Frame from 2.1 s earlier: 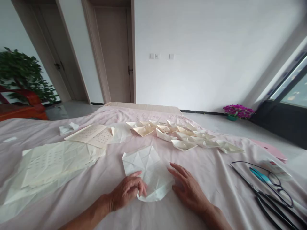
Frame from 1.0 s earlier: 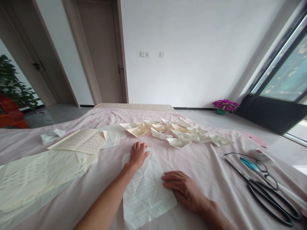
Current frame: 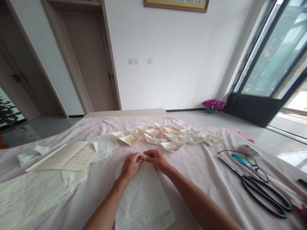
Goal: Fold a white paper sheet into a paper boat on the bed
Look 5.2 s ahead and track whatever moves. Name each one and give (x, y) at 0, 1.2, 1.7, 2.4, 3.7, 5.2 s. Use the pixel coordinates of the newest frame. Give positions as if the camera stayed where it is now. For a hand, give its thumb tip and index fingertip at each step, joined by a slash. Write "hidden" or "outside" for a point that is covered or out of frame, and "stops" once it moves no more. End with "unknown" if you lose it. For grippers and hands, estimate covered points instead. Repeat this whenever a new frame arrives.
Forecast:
white paper sheet: (143, 195) (140, 206) (140, 200) (140, 199) (137, 172) (133, 173)
left hand: (144, 159)/(143, 159) (132, 177)/(135, 163) (110, 181)/(117, 168) (107, 217)/(128, 210) (120, 184)/(120, 189) (122, 167)/(122, 158)
right hand: (145, 160)/(144, 154) (136, 179)/(136, 163) (158, 177)/(150, 165) (167, 195)/(154, 192) (154, 173)/(158, 179) (144, 166)/(144, 155)

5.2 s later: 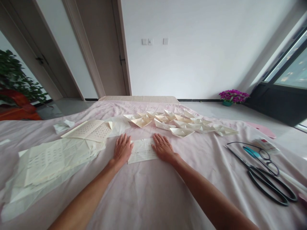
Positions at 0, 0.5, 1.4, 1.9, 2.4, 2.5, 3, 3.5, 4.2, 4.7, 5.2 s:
white paper sheet: (143, 150) (144, 144) (149, 147) (150, 149) (150, 150) (150, 148) (149, 141) (149, 142) (149, 143) (144, 143) (147, 141)
left hand: (134, 144)/(134, 137) (140, 153)/(144, 153) (138, 146)/(136, 138) (135, 154)/(146, 147) (137, 154)/(149, 147) (138, 153)/(150, 149) (142, 144)/(139, 148) (139, 144)/(139, 142) (146, 145)/(147, 137) (140, 142)/(138, 135) (140, 143)/(138, 137)
right hand: (153, 145)/(154, 137) (153, 149)/(155, 138) (162, 150)/(153, 143) (160, 151)/(153, 148) (159, 150)/(153, 147) (159, 151)/(153, 147) (159, 144)/(159, 139) (159, 143)/(158, 134) (150, 151)/(151, 140) (151, 152)/(150, 141) (155, 146)/(159, 136)

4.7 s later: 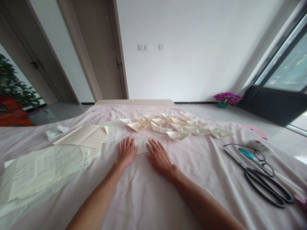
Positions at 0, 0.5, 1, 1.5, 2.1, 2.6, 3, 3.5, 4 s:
white paper sheet: (141, 147) (144, 145) (145, 146) (149, 147) (146, 146) (145, 144) stops
left hand: (136, 147)/(134, 139) (137, 148)/(135, 142) (138, 147)/(135, 141) (138, 152)/(145, 149) (142, 156)/(147, 153) (142, 155)/(144, 156) (141, 151)/(141, 153) (140, 151)/(140, 151) (142, 154)/(144, 156)
right hand: (148, 157)/(146, 145) (152, 150)/(155, 140) (154, 151)/(158, 137) (157, 150)/(160, 135) (163, 150)/(154, 147) (155, 153)/(153, 154) (153, 147)/(157, 152) (153, 148)/(155, 147) (156, 150)/(156, 151)

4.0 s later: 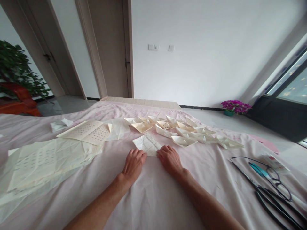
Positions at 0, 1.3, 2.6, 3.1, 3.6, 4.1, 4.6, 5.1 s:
white paper sheet: (148, 144) (151, 160) (152, 160) (156, 155) (153, 156) stops
left hand: (145, 156)/(146, 159) (143, 161)/(144, 157) (145, 161)/(148, 155) (150, 159)/(152, 157) (149, 159)/(151, 152) (149, 160)/(150, 150) (149, 159)/(150, 150) (151, 156)/(152, 148)
right hand: (159, 154)/(159, 155) (151, 145)/(147, 141) (167, 156)/(159, 153) (163, 158)/(163, 148) (162, 157)/(156, 149) (162, 157)/(156, 147) (157, 157)/(154, 153) (156, 159)/(155, 158)

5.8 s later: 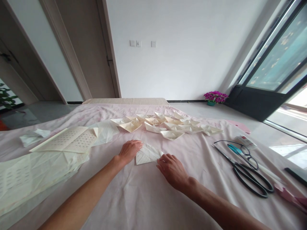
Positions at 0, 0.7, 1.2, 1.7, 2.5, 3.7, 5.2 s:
white paper sheet: (147, 155) (142, 161) (142, 142) (142, 150) (142, 148) (142, 149) (138, 149)
left hand: (142, 148)/(144, 146) (133, 156)/(132, 152) (129, 141)/(131, 142) (132, 154)/(134, 155) (131, 150)/(134, 146) (128, 151)/(132, 151) (128, 156)/(138, 154)
right hand: (157, 165)/(160, 167) (155, 160)/(155, 153) (155, 144)/(154, 145) (153, 155)/(152, 155) (155, 152)/(151, 145) (157, 146)/(155, 148) (149, 159)/(141, 159)

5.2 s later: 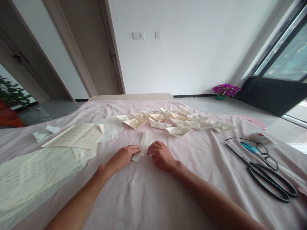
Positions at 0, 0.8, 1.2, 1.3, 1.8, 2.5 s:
left hand: (134, 153)/(143, 151) (132, 160)/(137, 153) (131, 155)/(132, 156) stops
right hand: (155, 156)/(146, 156) (140, 158)/(138, 158) (139, 160)/(139, 160) (138, 161)/(139, 160) (137, 155)/(138, 157) (137, 155)/(136, 152)

